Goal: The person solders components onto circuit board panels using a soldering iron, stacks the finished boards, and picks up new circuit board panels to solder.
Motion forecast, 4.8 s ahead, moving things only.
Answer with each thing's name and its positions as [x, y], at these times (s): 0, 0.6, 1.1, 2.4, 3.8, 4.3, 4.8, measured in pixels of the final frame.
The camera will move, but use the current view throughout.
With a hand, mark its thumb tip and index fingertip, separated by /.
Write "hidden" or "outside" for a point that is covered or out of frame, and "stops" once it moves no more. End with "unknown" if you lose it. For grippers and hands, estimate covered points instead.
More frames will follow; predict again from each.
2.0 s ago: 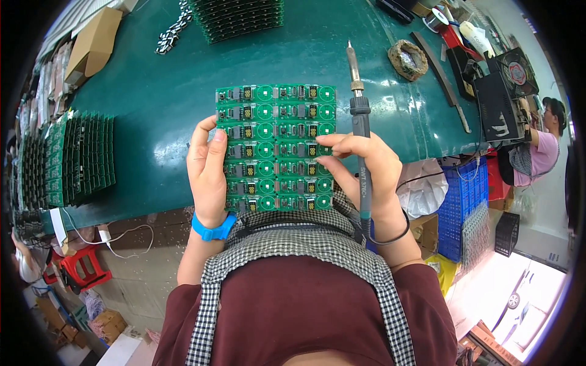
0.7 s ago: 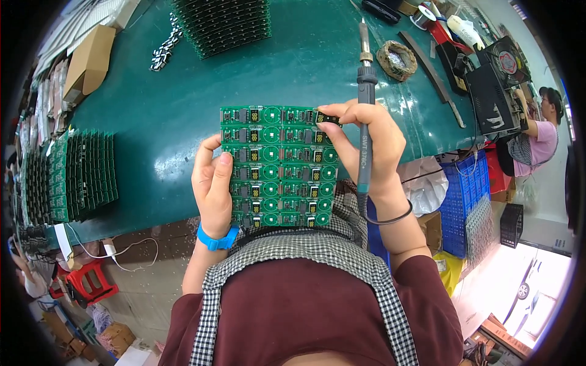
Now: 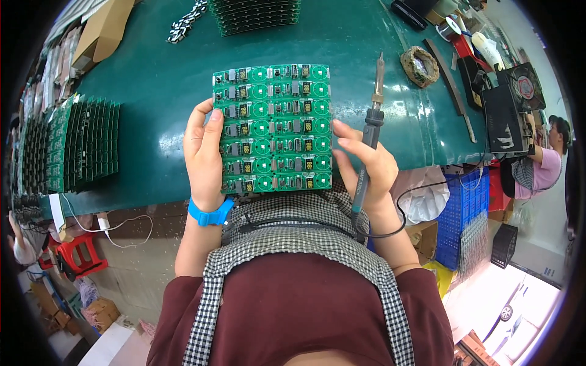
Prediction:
soldering iron: [372, 131] [352, 154] [390, 150] [370, 94] [377, 120] [369, 121] [366, 118]
green circuit board panel: [272, 130] [271, 126] [273, 128] [303, 126] [313, 125] stops
left hand: [216, 110]/[224, 99] [212, 109]/[220, 97] [221, 112]/[224, 98] [265, 134]/[255, 148] [309, 96]/[307, 89] stops
right hand: [335, 146]/[344, 137] [315, 182]/[328, 181] [335, 174]/[362, 170] [341, 118]/[355, 109] [377, 126]/[382, 116] [371, 125]/[374, 115] [367, 124]/[372, 112]

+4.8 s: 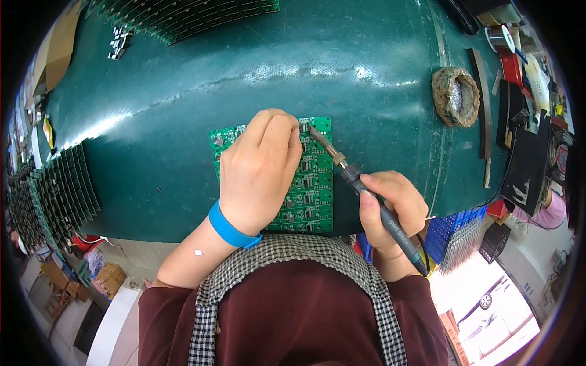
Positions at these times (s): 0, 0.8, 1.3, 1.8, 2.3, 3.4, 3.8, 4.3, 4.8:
soldering iron: [358, 183] [366, 194] [356, 198] [351, 205] [358, 201] [352, 215] [359, 228] [351, 228] [356, 241]
green circuit board panel: [291, 179] [292, 183] [294, 182] [296, 180] [296, 180] [276, 177] stops
thin solder wire: hidden [282, 145] [284, 149] [286, 153] [288, 156] [297, 173] [299, 178] [300, 184] [301, 190]
left hand: [289, 133]/[291, 126] [282, 146]/[283, 141] unknown
right hand: [358, 190]/[368, 178] [368, 203]/[375, 189] [361, 201]/[366, 192] [354, 210]/[360, 199] [362, 205]/[368, 195] [358, 219]/[362, 211] [364, 230]/[367, 221] [359, 233]/[360, 224] [365, 245]/[365, 237]

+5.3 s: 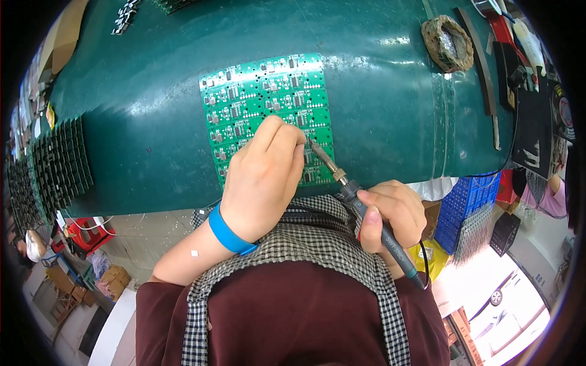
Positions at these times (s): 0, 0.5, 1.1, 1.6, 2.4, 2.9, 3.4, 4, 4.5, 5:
soldering iron: [355, 199] [360, 209] [355, 216] [356, 211] [366, 223] [356, 223] [360, 232] [367, 244] [357, 233] [364, 226]
thin solder wire: [298, 147] [301, 153] hidden hidden [301, 171] [306, 175] [312, 179] hidden hidden hidden
left hand: [296, 147]/[298, 140] [292, 161]/[293, 156] [301, 166]/[300, 162] [293, 162]/[294, 159] [293, 172]/[293, 171] [297, 174]/[296, 172] [295, 178]/[294, 178] unknown
right hand: [365, 203]/[364, 192] [371, 214]/[370, 204] [366, 223]/[364, 213] [365, 214]/[366, 204] [377, 227]/[376, 217] [368, 226]/[366, 218] [371, 239]/[370, 229] [378, 264]/[380, 246] [369, 251]/[369, 234] [382, 239]/[385, 225]

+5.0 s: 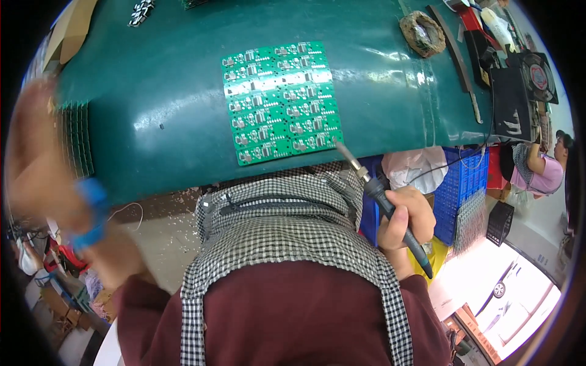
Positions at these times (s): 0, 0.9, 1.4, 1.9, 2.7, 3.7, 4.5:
soldering iron: [378, 194] [309, 92] [306, 102] [311, 112] [316, 124] [320, 148] [323, 165]
thin solder wire: hidden [237, 80] [256, 74] [254, 81] [252, 94] [255, 114] [256, 128]
left hand: [117, 61]/[116, 53] [239, 81]/[236, 76] [245, 83]/[245, 76] [244, 92]/[241, 83] [249, 98]/[249, 90] [254, 117]/[253, 109] [258, 130]/[255, 125]
right hand: [396, 204]/[397, 190] [324, 96]/[324, 87] [319, 112]/[321, 97] [327, 119]/[328, 107] [329, 136]/[328, 122] [336, 160]/[334, 147] [337, 178]/[337, 164]

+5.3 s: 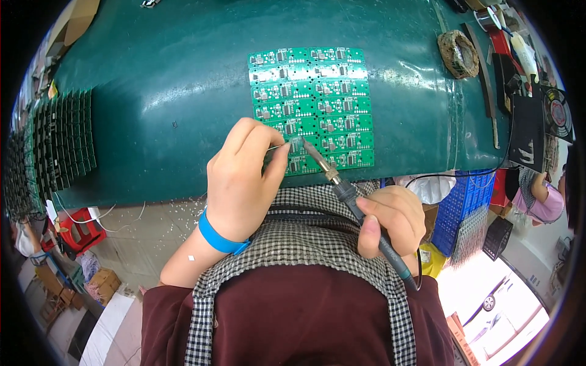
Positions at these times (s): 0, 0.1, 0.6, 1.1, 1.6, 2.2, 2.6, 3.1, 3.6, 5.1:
soldering iron: [349, 197] [348, 199] [345, 201] [348, 211] [346, 216] [375, 190] [386, 154] [466, 113] hidden [546, 239]
green circuit board panel: [313, 110] [314, 110] [314, 108] [316, 106] [314, 102] [309, 107] [301, 102] [19, 170] [23, 176] [23, 176]
thin solder wire: [280, 145] [282, 148] [285, 156] [287, 163] hidden hidden hidden hidden hidden hidden
left hand: [278, 147]/[276, 143] [279, 152]/[279, 148] [282, 153]/[285, 147] [283, 165]/[284, 161] [282, 167]/[287, 163] [246, 153]/[244, 148] [257, 155]/[247, 138] [19, 210]/[17, 195] [30, 190]/[28, 191] [310, 187]/[325, 189]
right hand: [361, 209]/[361, 198] [361, 210]/[361, 200] [355, 212]/[354, 204] [360, 222]/[359, 213] [358, 227]/[358, 219] [389, 200]/[394, 178] [378, 154]/[387, 126] [451, 107]/[443, 89] unknown

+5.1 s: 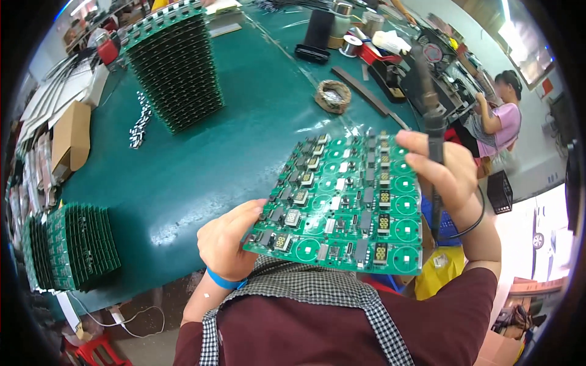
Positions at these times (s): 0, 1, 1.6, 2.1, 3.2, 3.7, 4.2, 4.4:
soldering iron: [435, 137] [313, 152] [309, 153] [326, 149] [269, 194] [277, 186] [268, 182] [281, 171]
green circuit board panel: [343, 199] [272, 190] [268, 193] [272, 199] [258, 198] [262, 196] [262, 201] [266, 201]
left hand: [257, 217]/[254, 205] [224, 224]/[221, 214] [220, 226]/[217, 216] [206, 218]/[210, 204] [217, 197]/[229, 198] [217, 199]/[228, 199] stops
right hand: [404, 166]/[405, 155] [298, 179]/[297, 168] [297, 179]/[294, 169] [304, 168]/[302, 160] [259, 224]/[265, 221] [261, 217]/[268, 214] [256, 213]/[262, 211] [262, 206]/[263, 196]

